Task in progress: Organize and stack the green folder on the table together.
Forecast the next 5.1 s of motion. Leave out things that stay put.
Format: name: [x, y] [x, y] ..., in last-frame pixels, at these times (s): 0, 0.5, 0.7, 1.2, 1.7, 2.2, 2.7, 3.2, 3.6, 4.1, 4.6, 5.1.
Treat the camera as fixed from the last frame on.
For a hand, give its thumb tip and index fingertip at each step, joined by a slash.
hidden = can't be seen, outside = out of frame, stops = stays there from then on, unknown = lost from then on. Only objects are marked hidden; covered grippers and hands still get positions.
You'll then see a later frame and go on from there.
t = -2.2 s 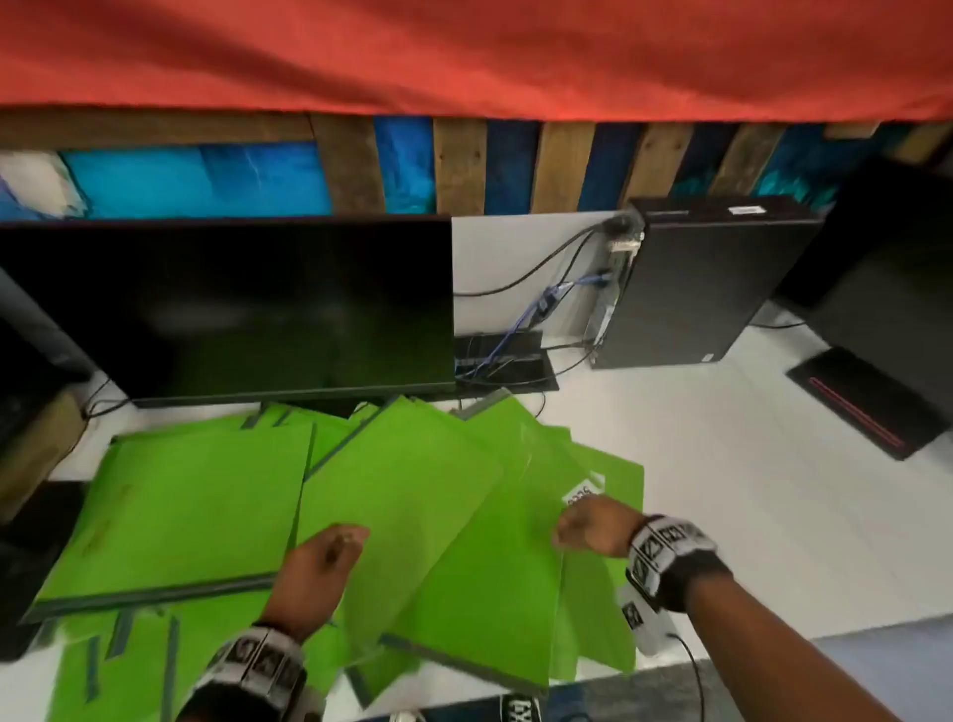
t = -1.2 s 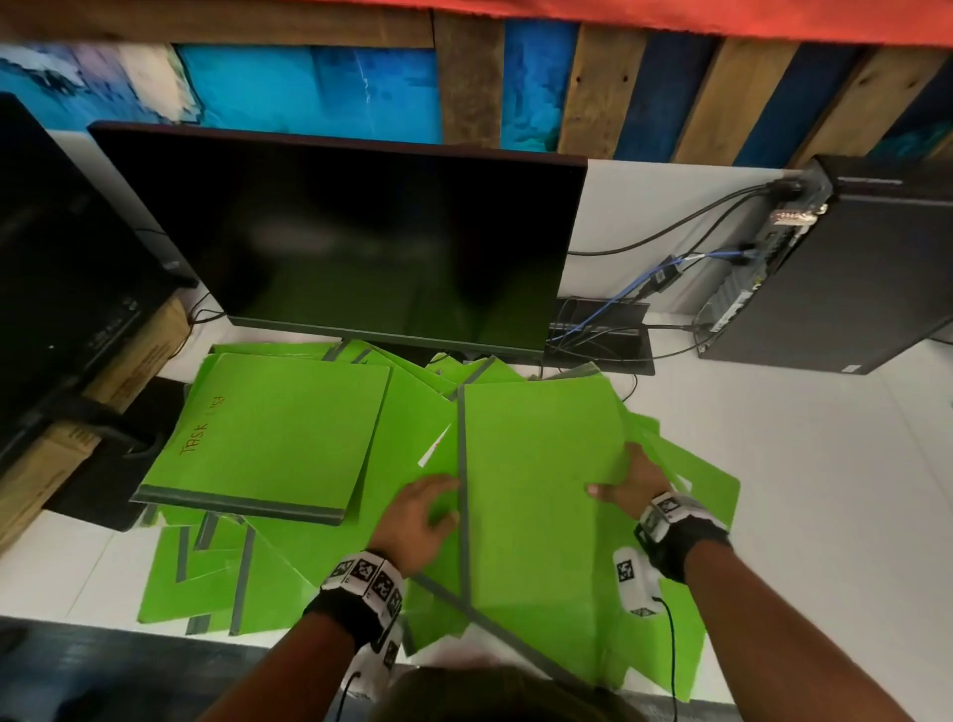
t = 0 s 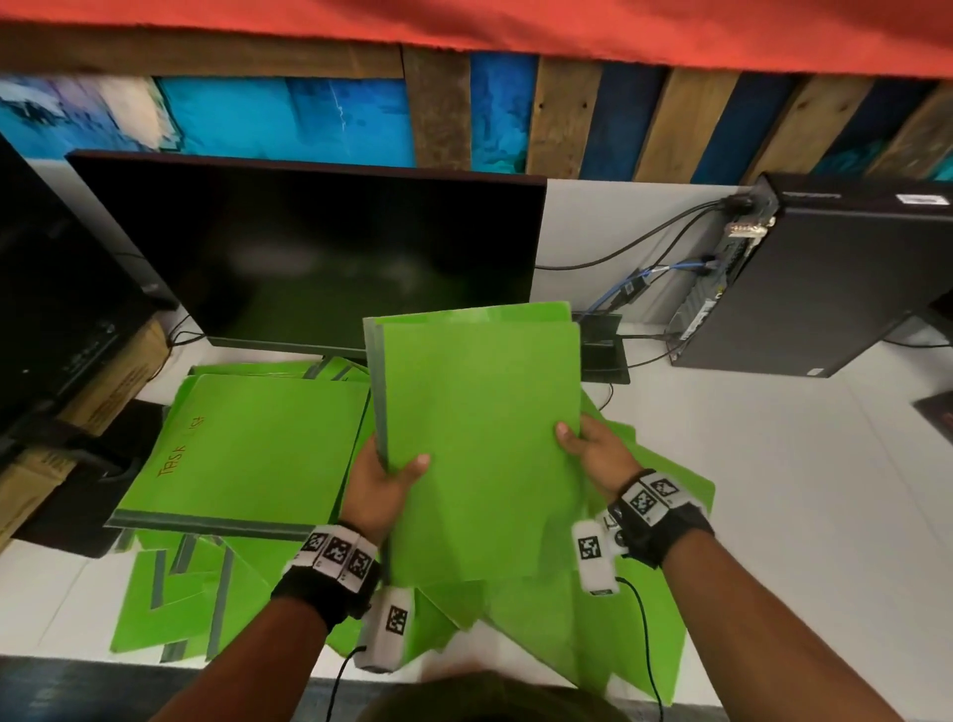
plain green folder with grey spine: [476, 450] [375, 509] [385, 510] [392, 521] [389, 519] [390, 522] [389, 523] [392, 524] [388, 525] [389, 524] [387, 523] [386, 517]
green folder with four black scribbles: [489, 462] [498, 495] [503, 493] [515, 499] [556, 498] [558, 497] [578, 497] [606, 531] [585, 520] [588, 509] [631, 555] [585, 524]
left hand: [430, 454]/[413, 433] [322, 507]/[303, 508] [333, 509]/[314, 509] [339, 515]/[317, 514] [340, 515]/[323, 518] [341, 519]/[317, 522] [344, 520]/[302, 515] [346, 519]/[312, 517] [343, 521]/[315, 523] [341, 520]/[306, 520] [342, 519]/[316, 523] [346, 512]/[324, 513]
right hand: [551, 426]/[546, 412] [533, 483]/[545, 491] [517, 472]/[526, 476] [554, 478]/[552, 498] [615, 493]/[629, 494] [617, 486]/[636, 489] [652, 493]/[676, 484] [672, 536]/[709, 551] [633, 539]/[655, 531] [649, 514]/[679, 515] [713, 572]/[731, 580] [669, 512]/[664, 507]

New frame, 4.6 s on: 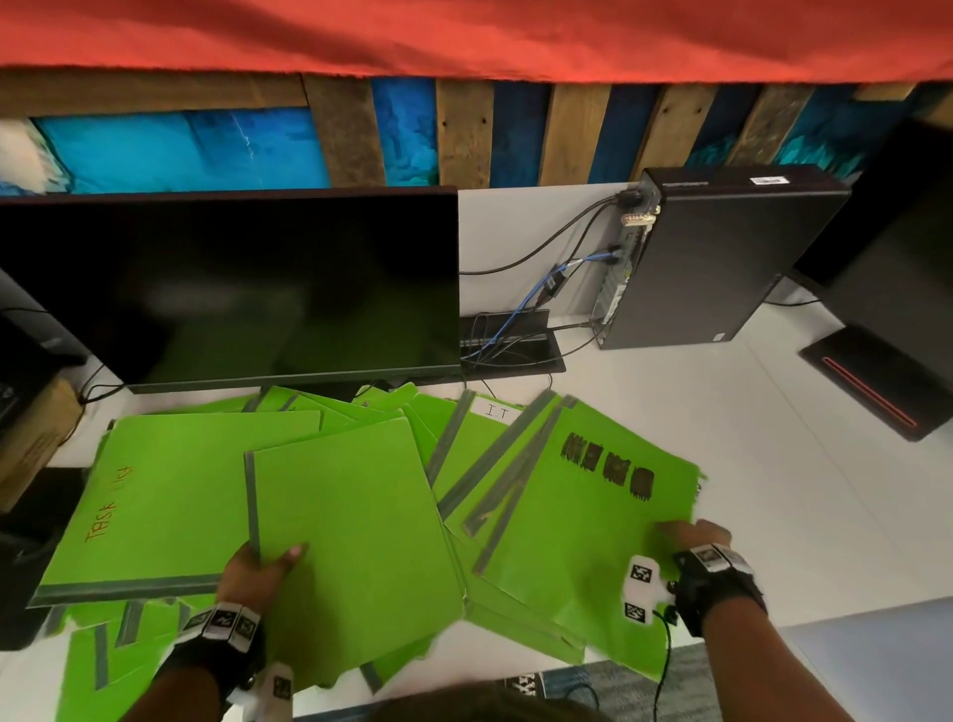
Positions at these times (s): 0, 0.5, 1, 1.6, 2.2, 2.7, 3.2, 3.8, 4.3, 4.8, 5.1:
green folder with four black scribbles: [590, 529] [544, 508] [405, 537] [338, 533] [323, 547] [329, 544] [376, 516] hidden hidden hidden hidden
green folders with IT label: [479, 447] [479, 447] [479, 447] [555, 514] [492, 545] [524, 526] [534, 520] [422, 536] [361, 521] [348, 540] [347, 542]
green folder labeled SECURITY: [599, 507] [599, 507] [599, 507] [599, 507] [599, 507] [599, 507] [599, 507] [599, 507] [585, 511] [569, 508] [548, 498]
left hand: [303, 550]/[276, 560] [307, 541]/[282, 547] [334, 540]/[320, 546] [280, 554]/[256, 567] [285, 563]/[246, 576] [280, 561]/[245, 566] [348, 521]/[328, 519] [355, 514]/[342, 505] [296, 543]/[278, 527] [287, 556]/[266, 562] [286, 557]/[261, 562]
right hand: [661, 527]/[678, 531] [616, 479]/[611, 476] [465, 481]/[474, 467] [612, 531]/[666, 519] [554, 512]/[610, 496] [601, 482]/[621, 478] [615, 471]/[623, 463] [493, 461]/[505, 451] [607, 494]/[650, 490] [595, 514]/[657, 515] [579, 516]/[636, 509]

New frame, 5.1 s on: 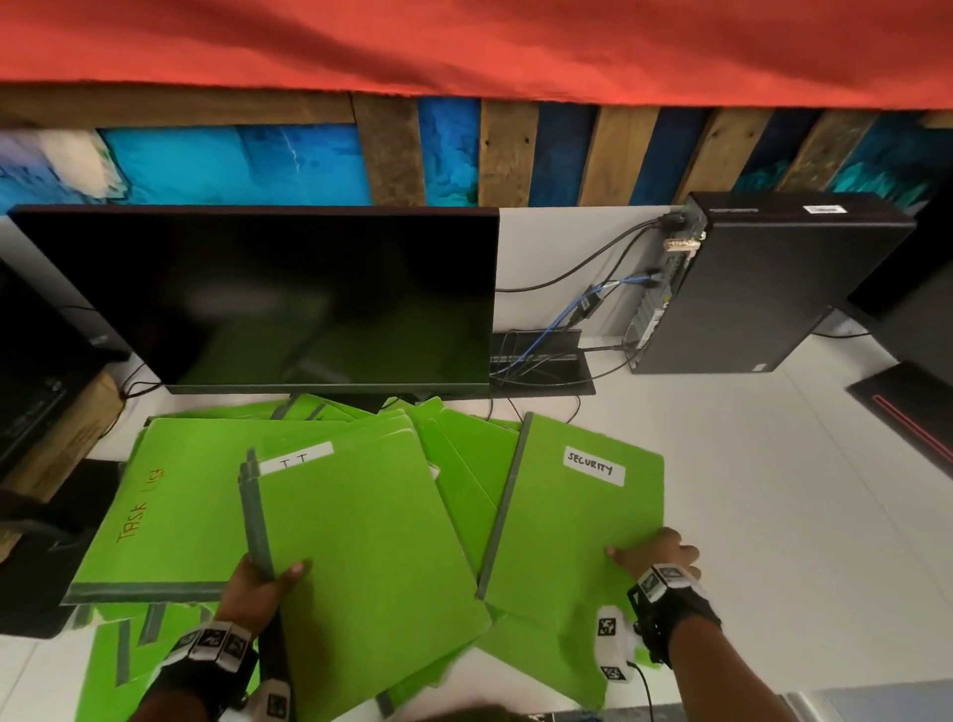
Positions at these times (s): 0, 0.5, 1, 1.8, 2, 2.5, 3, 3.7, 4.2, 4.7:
green folders with IT label: [369, 563] [317, 567] [221, 643] [216, 647] [231, 617] [355, 567] [281, 604] hidden hidden hidden
green folder labeled SECURITY: [573, 529] [571, 522] [443, 534] [491, 527] [578, 503] [583, 501] [408, 543] [333, 598] [341, 604] [335, 609]
green folder with small black scribble: hidden hidden hidden hidden [439, 513] hidden hidden [513, 517] [564, 552] [592, 566]
left hand: [306, 567]/[281, 570] [247, 581]/[229, 580] [141, 690]/[120, 685] [130, 685]/[115, 681] [145, 650]/[136, 637] [293, 573]/[270, 575] [274, 602]/[268, 592] [264, 625]/[247, 614] [270, 627]/[256, 627] [268, 630]/[264, 634]
right hand: [604, 549]/[665, 546] [655, 514]/[653, 501] [499, 477]/[510, 461] [527, 493]/[533, 474] [613, 495]/[626, 485] [630, 504]/[628, 478] [452, 523]/[466, 482] [509, 486]/[513, 445] [610, 533]/[632, 471] [632, 577]/[675, 547]

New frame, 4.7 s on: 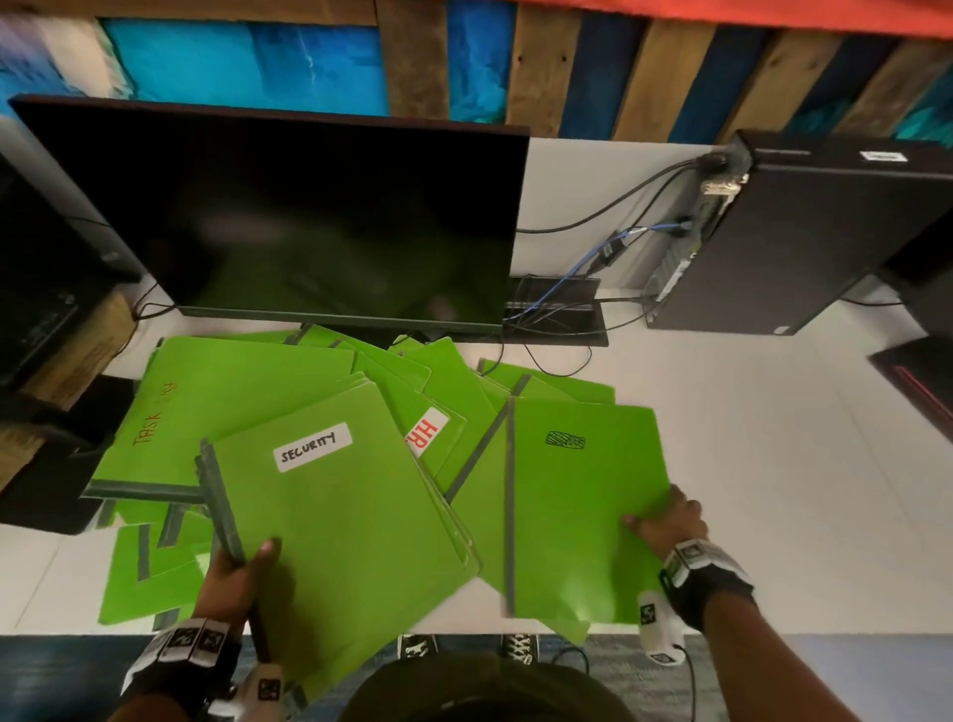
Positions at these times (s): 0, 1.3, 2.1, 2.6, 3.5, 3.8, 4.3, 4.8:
green folder labeled SECURITY: [340, 529] [264, 520] hidden hidden hidden hidden hidden hidden
green folder with small black scribble: [588, 509] [395, 446] [331, 516] [335, 512] [326, 515] [320, 514] [327, 504] [338, 502]
plain green folder with grey spine: hidden hidden [555, 432] [566, 449] [655, 455] [744, 480] [746, 410] [591, 488]
plain green folder with grey spine: hidden hidden hidden [539, 484] [578, 470] [625, 469] [610, 484] hidden
left hand: [277, 543]/[272, 546] [276, 547]/[272, 539] [289, 554]/[266, 536] [292, 557]/[271, 536] [290, 566]/[283, 551] [285, 571]/[285, 550] [277, 514]/[264, 546] [288, 526]/[273, 550]
right hand: [627, 521]/[672, 497] [441, 433]/[445, 410] [389, 456]/[398, 424] [556, 438]/[596, 412] [650, 461]/[676, 460] [790, 471]/[793, 483] [806, 319]/[838, 302] [607, 442]/[647, 426]

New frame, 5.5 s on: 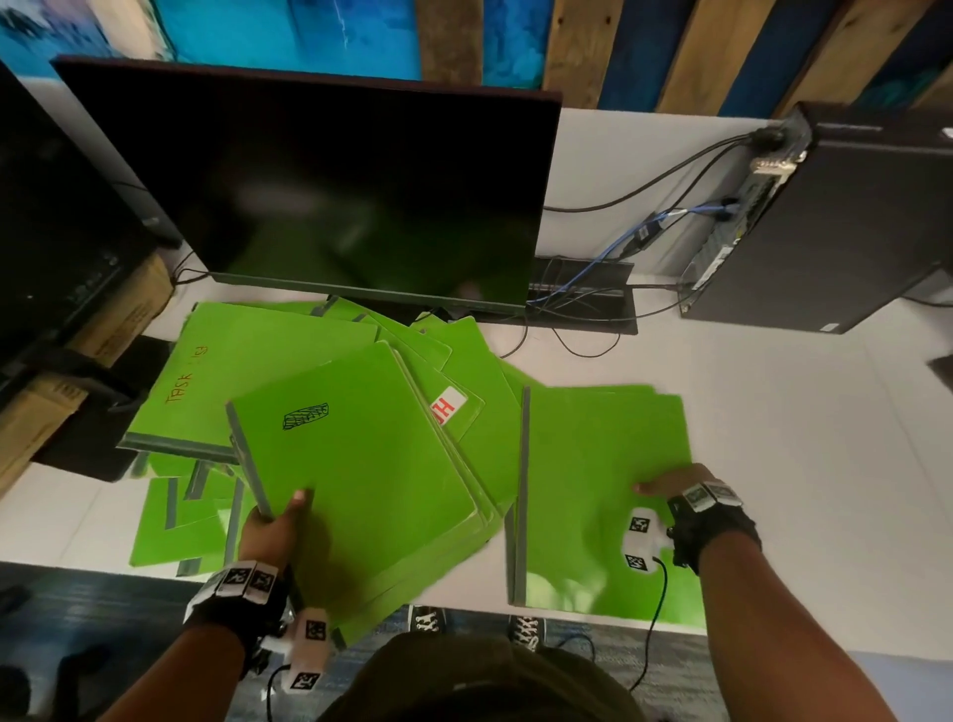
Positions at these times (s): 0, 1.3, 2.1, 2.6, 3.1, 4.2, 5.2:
green folder with small black scribble: [350, 469] [315, 478] hidden hidden hidden hidden hidden
plain green folder with grey spine: [608, 499] [447, 454] [245, 495] [183, 571] [180, 571] [111, 540] [244, 460]
green folder marked TASK: [231, 365] [231, 365] [231, 365] [336, 399] [374, 401] [564, 443] [527, 432]
left hand: [308, 488]/[287, 511] [315, 489]/[311, 488] [201, 531]/[191, 538] [130, 641]/[121, 638] [122, 640]/[111, 635] outside/[18, 604] [197, 476]/[189, 463]
right hand: [620, 494]/[670, 488] [492, 436]/[506, 399] [328, 402]/[335, 380] [364, 399]/[397, 370] [431, 395]/[463, 370] [615, 434]/[630, 431] [598, 440]/[600, 432]

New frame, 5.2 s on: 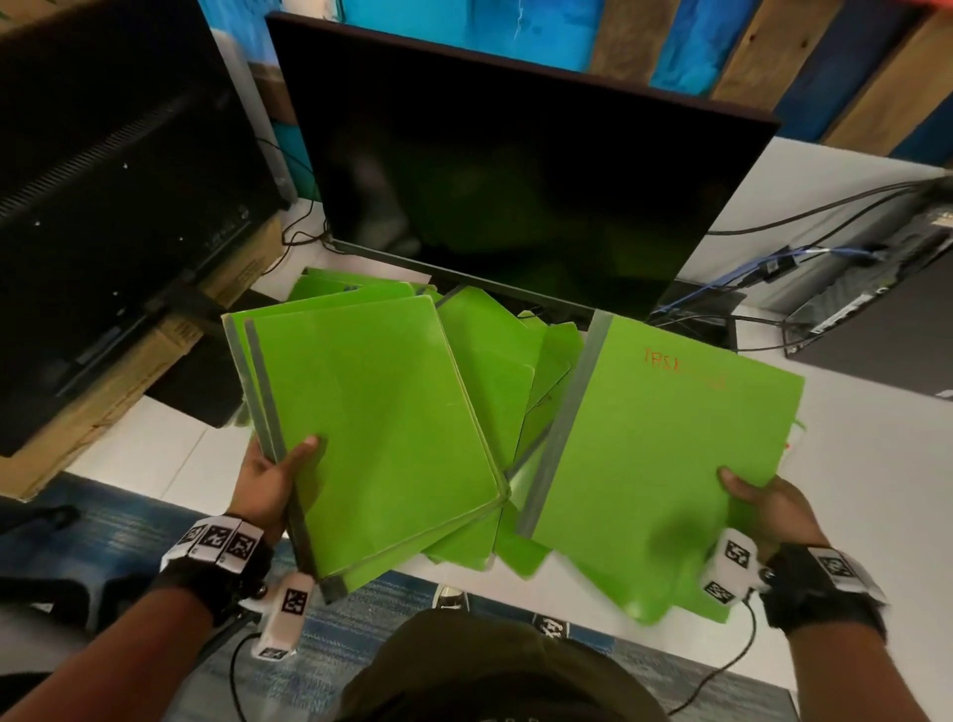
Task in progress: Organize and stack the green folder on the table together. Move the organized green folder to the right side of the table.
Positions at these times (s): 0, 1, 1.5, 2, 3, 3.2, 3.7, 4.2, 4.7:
plain green folder with grey spine: [372, 432] [401, 417] hidden hidden hidden hidden hidden hidden hidden
green folder marked TASK: [663, 454] [534, 393] [534, 445] [587, 443] [699, 485] [716, 481] [727, 486] [763, 509] hidden
green folder labeled HR: hidden hidden hidden [671, 412] [783, 473] [797, 482] stops
plain green folder with grey spine: hidden hidden [406, 402] [406, 402] [473, 412] [480, 393] [453, 409] [611, 432] [722, 483]
left hand: [315, 438]/[305, 423] [405, 420]/[390, 400] [448, 420]/[445, 422] [519, 426]/[475, 410] [424, 403]/[387, 350] [439, 379]/[401, 331] [409, 403]/[370, 362] [506, 376]/[500, 375] [618, 423]/[596, 400]
right hand: [715, 473]/[714, 465] [588, 380]/[597, 360] [596, 438]/[620, 409] [634, 443]/[630, 441] [742, 490]/[742, 501] [756, 493]/[757, 507] [755, 495]/[754, 508] [759, 499]/[754, 511] [764, 492]/[750, 515]

